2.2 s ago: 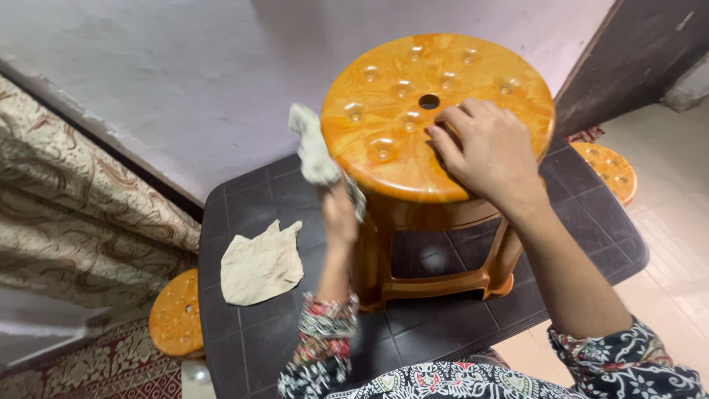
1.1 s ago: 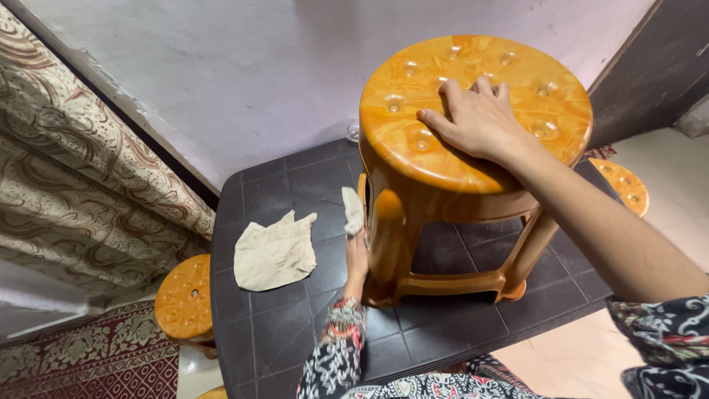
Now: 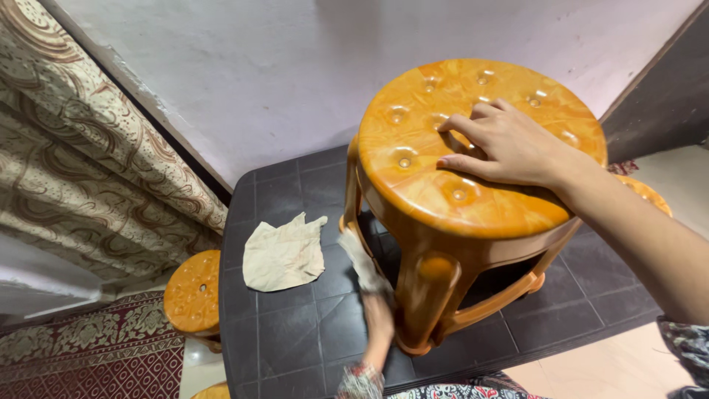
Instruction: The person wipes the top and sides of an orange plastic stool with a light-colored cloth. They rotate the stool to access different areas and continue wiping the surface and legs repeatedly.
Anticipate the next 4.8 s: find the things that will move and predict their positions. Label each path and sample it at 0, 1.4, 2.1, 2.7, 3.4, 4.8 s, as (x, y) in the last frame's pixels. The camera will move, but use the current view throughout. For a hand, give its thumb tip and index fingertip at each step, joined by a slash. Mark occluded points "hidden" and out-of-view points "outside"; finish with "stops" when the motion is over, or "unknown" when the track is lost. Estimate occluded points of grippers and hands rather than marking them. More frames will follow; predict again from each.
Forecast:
orange plastic stool: (465, 188) (470, 193) (474, 186) (475, 163) (475, 163) (465, 178)
light grey wiping cloth: (364, 266) (344, 217) (356, 118) (436, 184) (383, 99) (402, 101)
left hand: (373, 290)/(372, 275) (346, 217)/(347, 219) (353, 118)/(360, 108) (514, 216)/(526, 165) (443, 76)/(437, 49) (403, 117)/(405, 91)
right hand: (443, 168)/(444, 131) (452, 161)/(451, 128) (472, 138)/(471, 122) (554, 65)/(547, 70) (489, 366)/(490, 355) (611, 150)/(581, 165)

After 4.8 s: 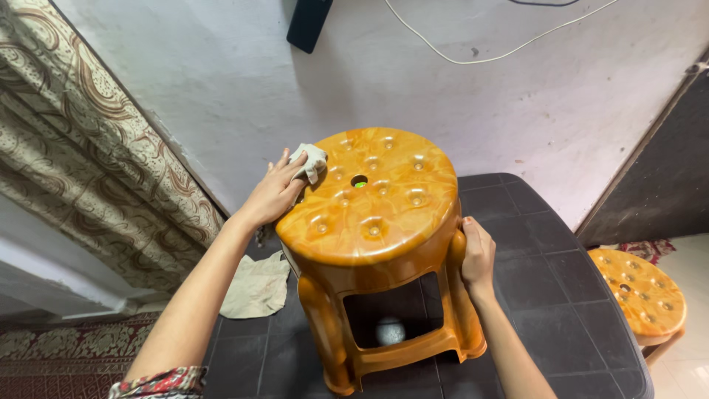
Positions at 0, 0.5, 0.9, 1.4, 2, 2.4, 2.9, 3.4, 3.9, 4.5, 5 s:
orange plastic stool: (374, 235) (373, 217) (372, 215) (374, 220) (371, 226) (372, 232) (362, 229) (371, 239) (363, 223) (371, 234) (364, 237)
light grey wiping cloth: (305, 166) (377, 239) (382, 245) (334, 264) (397, 236) (280, 194) (353, 235) (286, 188) (351, 224) (304, 163) (368, 204)
left hand: (302, 179)/(311, 159) (422, 270)/(449, 240) (433, 273)/(440, 243) (363, 281)/(390, 273) (414, 265)/(428, 231) (275, 196)/(287, 194) (410, 262)/(426, 223) (291, 193)/(305, 171) (395, 272)/(416, 235) (356, 150)/(364, 131) (384, 257)/(420, 222)
right hand: (471, 220)/(454, 231) (472, 223)/(454, 229) (470, 223)/(453, 226) (465, 227)/(449, 239) (468, 227)/(454, 240) (465, 230)/(452, 245) (461, 234)/(444, 237) (461, 235)/(445, 245) (460, 235)/(446, 246) (465, 235)/(441, 230) (460, 239)/(436, 250)

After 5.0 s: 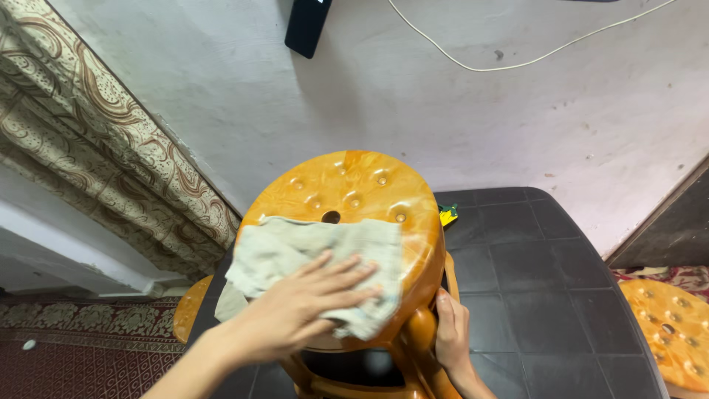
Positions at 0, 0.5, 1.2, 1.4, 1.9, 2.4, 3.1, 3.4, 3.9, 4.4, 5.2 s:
orange plastic stool: (349, 268) (350, 271) (340, 272) (339, 263) (349, 269) (344, 271) (350, 253) (348, 262) (351, 265) stops
light grey wiping cloth: (321, 264) (306, 171) (366, 279) (383, 260) (314, 159) (210, 250) (351, 317) (271, 297) (307, 297) (345, 292) (324, 264)
left hand: (335, 329)/(380, 289) (367, 160)/(362, 145) (361, 352)/(398, 324) (382, 331)/(417, 313) (352, 156)/(355, 148) (225, 275)/(251, 261) (393, 329)/(399, 303) (289, 321)/(284, 298) (319, 325)/(325, 272) (390, 321)/(393, 261) (340, 300)/(386, 259)
right hand: (445, 291)/(419, 297) (442, 289)/(418, 301) (450, 307)/(418, 306) (453, 304)/(420, 299) (446, 289)/(420, 304) (445, 294)/(417, 304) (442, 298)/(438, 289) (449, 287)/(425, 298) stops

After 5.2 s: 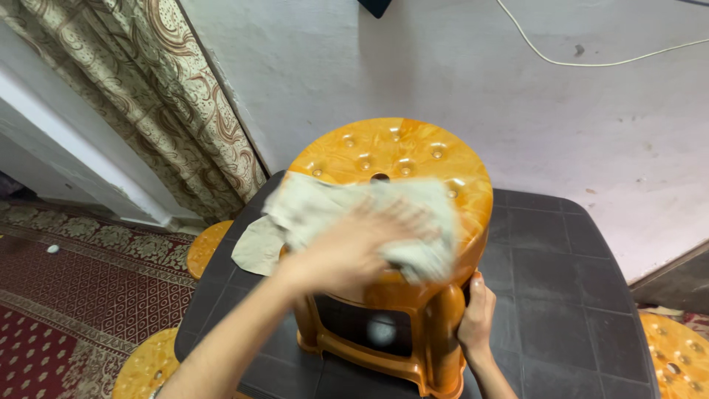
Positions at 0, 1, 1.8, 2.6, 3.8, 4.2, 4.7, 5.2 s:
orange plastic stool: (385, 231) (375, 230) (379, 227) (388, 228) (389, 234) (390, 234) (392, 226) (366, 218)
light grey wiping cloth: (366, 222) (403, 239) (419, 220) (295, 262) (273, 255) (282, 301) (265, 219) (328, 280)
left hand: (373, 261)/(431, 232) (386, 284)/(447, 258) (422, 270)/(484, 254) (313, 310)/(314, 300) (302, 274)/(290, 264) (303, 323)/(291, 310) (281, 243)/(262, 217) (390, 333)/(391, 295)
right hand: (481, 277)/(450, 280) (470, 289)/(443, 275) (458, 301)/(465, 282) (489, 278)/(464, 275) (487, 289)/(469, 271) (487, 290)/(472, 272) (486, 292)/(472, 277) (427, 305)/(409, 292)

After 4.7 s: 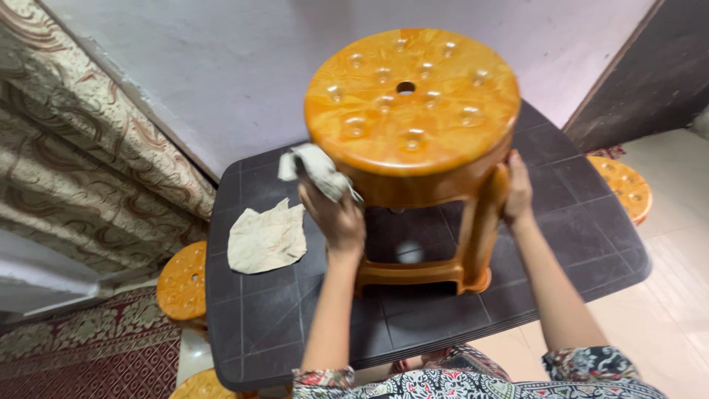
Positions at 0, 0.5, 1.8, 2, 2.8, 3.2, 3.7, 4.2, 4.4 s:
orange plastic stool: (412, 144) (399, 139) (412, 129) (406, 123) (410, 128) stops
light grey wiping cloth: (318, 172) (403, 196) (438, 249) (427, 180) (437, 236) (434, 250) (431, 217) (443, 277) (446, 283)
left hand: (345, 186)/(312, 173) (479, 208)/(469, 176) (474, 239)/(465, 226) (467, 185)/(458, 166) (466, 219)/(459, 203) (464, 237)/(456, 225) (458, 214)/(452, 199) (461, 275)/(438, 269) (464, 276)/(437, 272)
right hand: (518, 155)/(499, 151) (487, 180)/(461, 184) (498, 158)/(444, 178) (488, 156)/(441, 184) (483, 164)/(440, 185) (474, 163)/(445, 182) (485, 157)/(438, 179) (477, 161)/(434, 181) (477, 163)/(436, 180)

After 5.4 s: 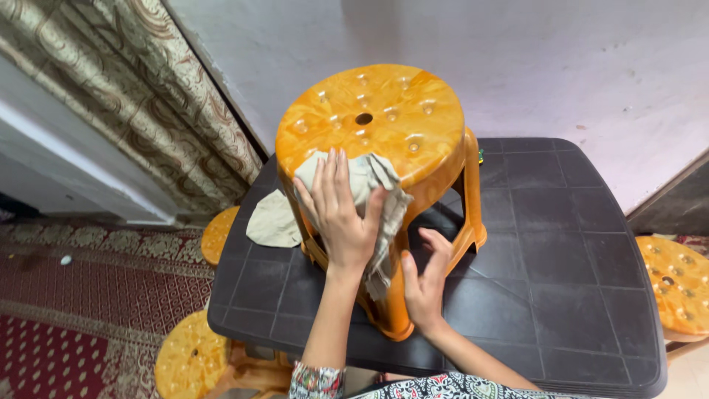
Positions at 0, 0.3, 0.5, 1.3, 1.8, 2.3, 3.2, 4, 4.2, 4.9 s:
orange plastic stool: (374, 173) (374, 173) (374, 173) (340, 175) (343, 175) (344, 177) (363, 175) (364, 171) stops
light grey wiping cloth: (360, 199) (355, 191) (367, 205) (416, 212) (433, 196) (418, 208) (471, 211) (463, 204) (474, 261) (470, 233)
left hand: (381, 187)/(343, 154) (364, 205)/(356, 192) (366, 239)/(368, 228) (353, 189)/(369, 172) (351, 192)/(367, 173) (361, 196)/(366, 170) (377, 219)/(331, 181) (382, 200)/(341, 183) (383, 195)/(343, 181) (385, 194)/(342, 178)
right hand: (405, 257)/(420, 236) (350, 257)/(379, 224) (351, 241)/(378, 214) (434, 207)/(449, 174) (451, 180)/(468, 147) (428, 211)/(443, 174) (479, 180)/(468, 178) (446, 224)/(440, 205) (453, 279)/(446, 260) (447, 259)/(441, 243)

